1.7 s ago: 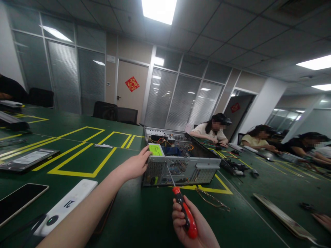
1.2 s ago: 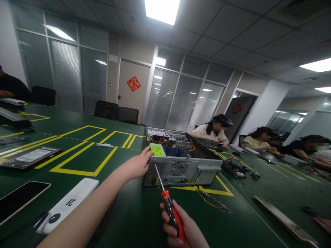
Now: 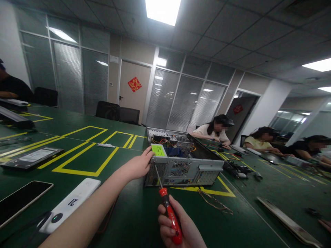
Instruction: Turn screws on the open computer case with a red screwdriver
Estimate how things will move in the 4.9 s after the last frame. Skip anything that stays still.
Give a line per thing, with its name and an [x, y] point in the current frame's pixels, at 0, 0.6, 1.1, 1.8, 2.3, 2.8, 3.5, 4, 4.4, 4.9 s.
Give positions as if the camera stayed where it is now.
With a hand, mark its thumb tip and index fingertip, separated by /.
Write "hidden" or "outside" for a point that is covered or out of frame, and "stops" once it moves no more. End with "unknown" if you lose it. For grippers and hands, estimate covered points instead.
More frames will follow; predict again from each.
right hand: [167, 193]/[161, 208] [165, 196]/[162, 211] [168, 193]/[165, 208] [163, 197]/[159, 214] [166, 196]/[161, 209] [166, 199]/[162, 209] [164, 197]/[156, 203] [172, 197]/[164, 201] [175, 198]/[167, 201] [174, 196]/[166, 198]

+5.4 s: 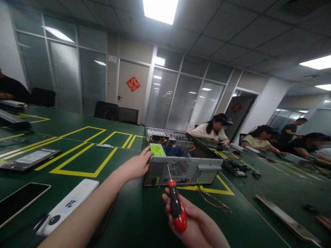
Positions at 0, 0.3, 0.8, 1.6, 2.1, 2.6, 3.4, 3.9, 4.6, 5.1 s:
red and black screwdriver: [174, 195] [180, 194] [173, 197] [175, 195] [168, 196] [173, 196] [163, 200] [163, 200] [155, 202] [163, 200]
right hand: [184, 210]/[171, 191] [190, 194]/[172, 191] [183, 205]/[168, 191] [180, 204]/[168, 200] [175, 219]/[161, 198] [179, 204]/[166, 205] [169, 217]/[157, 211] [169, 216]/[157, 211] [167, 230]/[151, 208] [168, 209]/[159, 209]

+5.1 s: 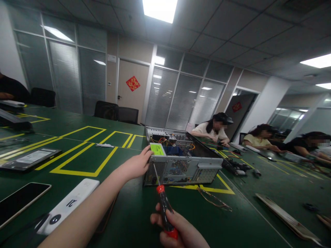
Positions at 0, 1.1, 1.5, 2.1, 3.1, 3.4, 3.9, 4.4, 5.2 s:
red and black screwdriver: [163, 199] [158, 200] [165, 198] [157, 199] [166, 201] [167, 200] [170, 199] [187, 197] [177, 201]
right hand: [168, 208]/[159, 208] [169, 210]/[153, 206] [169, 205]/[159, 214] [163, 212]/[151, 204] [165, 210]/[158, 209] [165, 208]/[159, 208] [167, 207]/[160, 205] [190, 196]/[184, 207] [179, 197]/[170, 200]

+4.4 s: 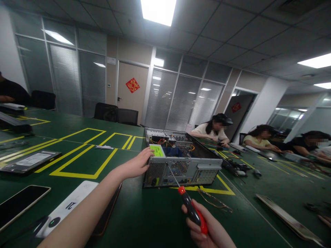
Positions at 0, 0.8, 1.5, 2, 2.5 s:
red and black screwdriver: [187, 199] [178, 203] stops
right hand: [190, 198]/[185, 209] [179, 199]/[170, 202] stops

